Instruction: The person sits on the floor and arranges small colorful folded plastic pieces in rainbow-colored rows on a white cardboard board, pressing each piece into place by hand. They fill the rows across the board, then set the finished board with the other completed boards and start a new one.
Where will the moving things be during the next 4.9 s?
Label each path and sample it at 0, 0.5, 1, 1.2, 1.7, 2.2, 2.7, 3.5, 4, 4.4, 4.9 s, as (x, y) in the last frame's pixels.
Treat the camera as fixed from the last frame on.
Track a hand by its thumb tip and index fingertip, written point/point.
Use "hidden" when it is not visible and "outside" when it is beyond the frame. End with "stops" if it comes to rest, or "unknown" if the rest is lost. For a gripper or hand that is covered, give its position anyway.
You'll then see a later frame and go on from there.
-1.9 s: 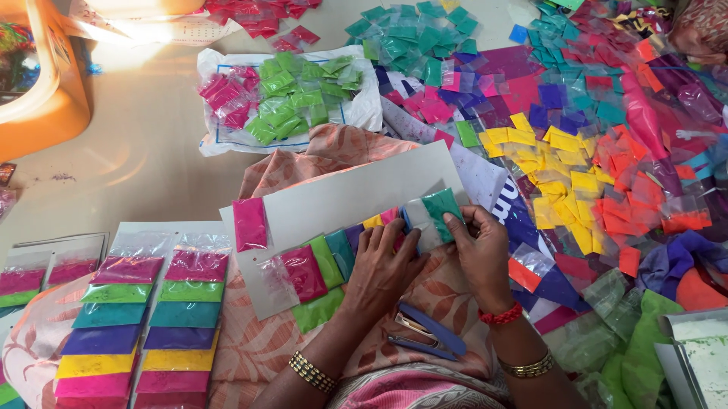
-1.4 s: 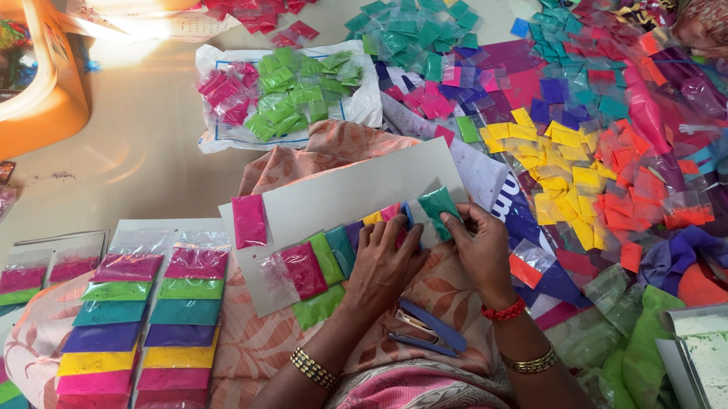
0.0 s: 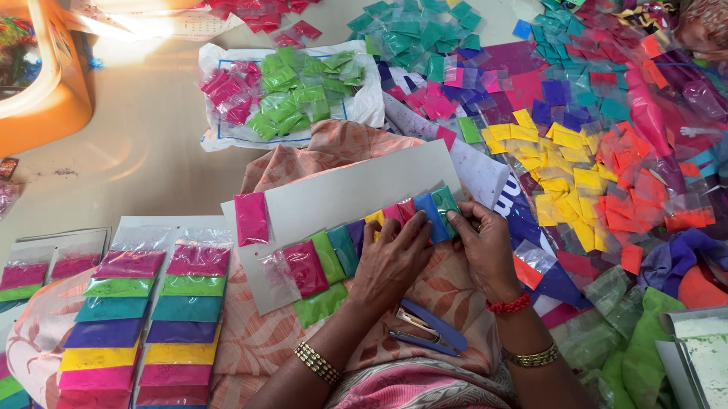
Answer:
teal powder packet: (446, 207) (444, 202) (442, 202) (440, 202) (439, 208) (437, 208) (438, 206) (444, 206) (438, 203) (431, 208) (438, 210)
blue powder packet: (430, 215) (424, 205) (423, 203) (420, 203) (400, 213) (406, 214) (418, 213) (429, 211) (422, 208) (409, 213) (413, 215)
left hand: (430, 253)/(427, 222) (437, 246)/(442, 213) (439, 243)/(440, 224) (442, 247)/(444, 229) (416, 259)/(417, 241) (419, 261)/(421, 247) (425, 262)/(438, 230) (427, 254)/(434, 222) (436, 250)/(447, 224) (418, 267)/(421, 237) (417, 263)/(422, 235)

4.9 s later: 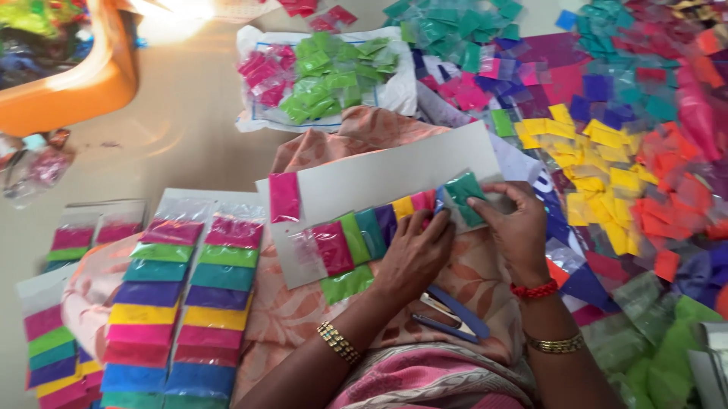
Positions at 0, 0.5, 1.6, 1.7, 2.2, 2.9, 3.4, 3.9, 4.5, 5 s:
blue stapler: (452, 314) (452, 314) (452, 314) (452, 314) (452, 314) (452, 314) (452, 314) (488, 283) (485, 245) (470, 226)
blue powder packet: (441, 201) (438, 200) hidden hidden (430, 200) (426, 206) (427, 200) (429, 197) stops
left hand: (443, 250)/(449, 222) (446, 252)/(450, 224) (453, 222)/(461, 179) (454, 222)/(461, 179) (447, 238)/(443, 225) (441, 245)/(440, 234) (441, 242)/(438, 232) (446, 239)/(440, 234) stops
right hand: (471, 202)/(483, 188) (480, 204)/(478, 191) (478, 204)/(477, 188) (477, 205)/(477, 189) (479, 204)/(479, 187) (476, 198)/(478, 180) (457, 303)/(464, 269) (485, 284)/(476, 257) (489, 231)/(479, 239) (472, 214)/(468, 229)

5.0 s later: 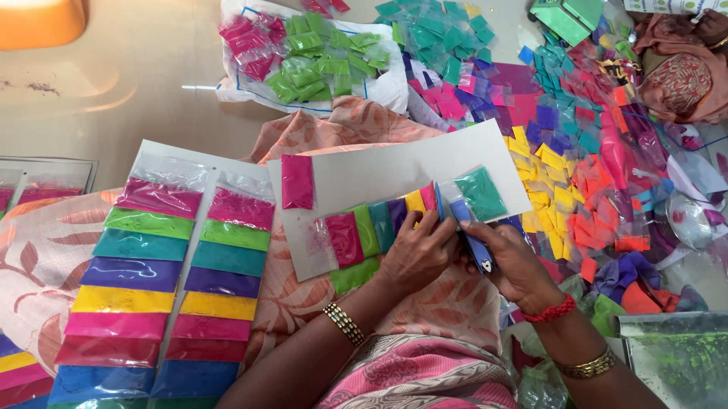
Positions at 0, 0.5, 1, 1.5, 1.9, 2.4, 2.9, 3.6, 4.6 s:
white cardboard board with colored packets: (398, 195) (401, 192) (396, 192) (395, 192) (381, 199) (396, 205) (397, 205) (371, 215) (369, 213)
teal powder packet: (480, 194) (480, 194) (480, 194) (480, 194) (480, 194) (480, 194) (480, 194) (462, 214) (459, 210)
blue stapler: (471, 235) (471, 235) (468, 239) (466, 240) (471, 287) (441, 310) (431, 327) stops
blue powder packet: (439, 200) (438, 198) (439, 199) (440, 199) (443, 197) (455, 217) stops
left hand: (451, 246)/(445, 240) (455, 245)/(451, 230) (449, 241)/(447, 225) (447, 242)/(446, 226) (451, 258)/(458, 225) (448, 257)/(454, 228) (452, 255)/(452, 237) (448, 254)/(444, 228) (440, 250)/(439, 232)
right hand: (470, 224)/(463, 239) (467, 223)/(462, 235) (462, 223)/(458, 236) (458, 227)/(453, 234) (463, 300)/(465, 274) (440, 327)/(440, 290) (480, 212)/(483, 202) (465, 216)/(464, 206) (483, 215)/(482, 209)

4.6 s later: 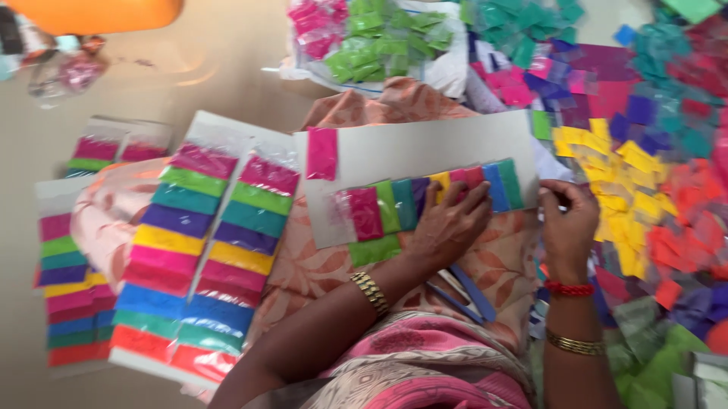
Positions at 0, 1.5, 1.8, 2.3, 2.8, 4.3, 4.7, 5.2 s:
orange powder packet: (568, 271) (568, 271) (549, 263) (552, 265) (602, 206) (535, 192) (531, 193) (528, 191)
left hand: (485, 218)/(487, 200) (488, 211)/(491, 191) (490, 210)/(494, 189) (507, 221)/(514, 164) (509, 223)/(520, 177) (514, 228)/(517, 169) (508, 226)/(512, 167) (508, 224)/(514, 166)
right hand: (544, 190)/(544, 184) (587, 248)/(595, 251) (553, 265)/(599, 282) (558, 275)/(564, 277) (608, 203)/(622, 191) (525, 180)/(528, 169) (532, 194)/(531, 178) (529, 190)/(531, 175)

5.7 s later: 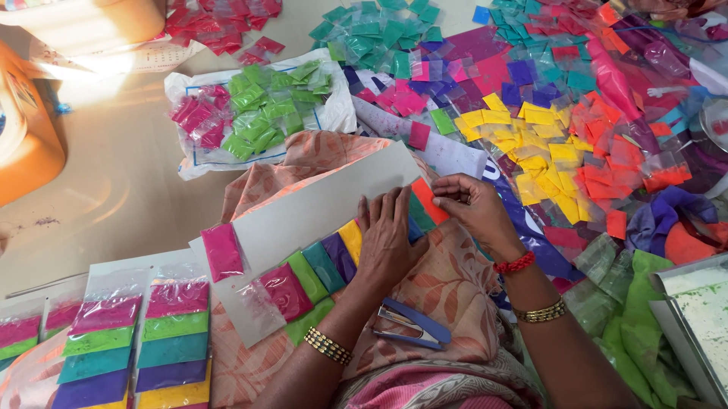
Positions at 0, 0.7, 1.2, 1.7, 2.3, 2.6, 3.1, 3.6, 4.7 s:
left hand: (426, 240)/(404, 186) (426, 240)/(404, 187) (426, 240)/(399, 184) (423, 268)/(407, 226) (347, 316)/(318, 280) (350, 315)/(327, 278) (360, 300)/(343, 265) (379, 265)/(353, 219) (435, 232)/(425, 190)

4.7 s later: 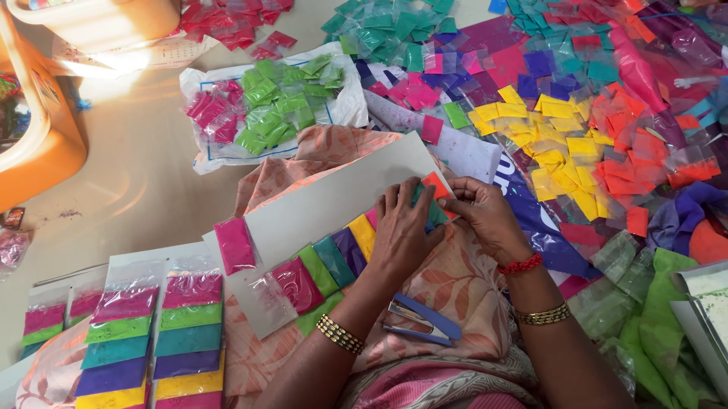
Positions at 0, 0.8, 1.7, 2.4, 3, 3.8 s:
teal powder packet: (430, 208) (393, 205) (384, 214) (385, 212) (389, 203) (391, 201)
blue stapler: (423, 320) (423, 320) (423, 320) (423, 320) (423, 320) (498, 262)
left hand: (442, 230)/(432, 187) (424, 241)/(415, 234) (417, 249)/(413, 223) (417, 245)/(412, 228) (419, 244)/(413, 236) (420, 239)/(415, 233)
right hand: (442, 201)/(440, 187) (443, 199)/(442, 185) (443, 200)/(444, 185) (444, 200)/(444, 184) (451, 279)/(449, 263) (495, 256)/(480, 254)

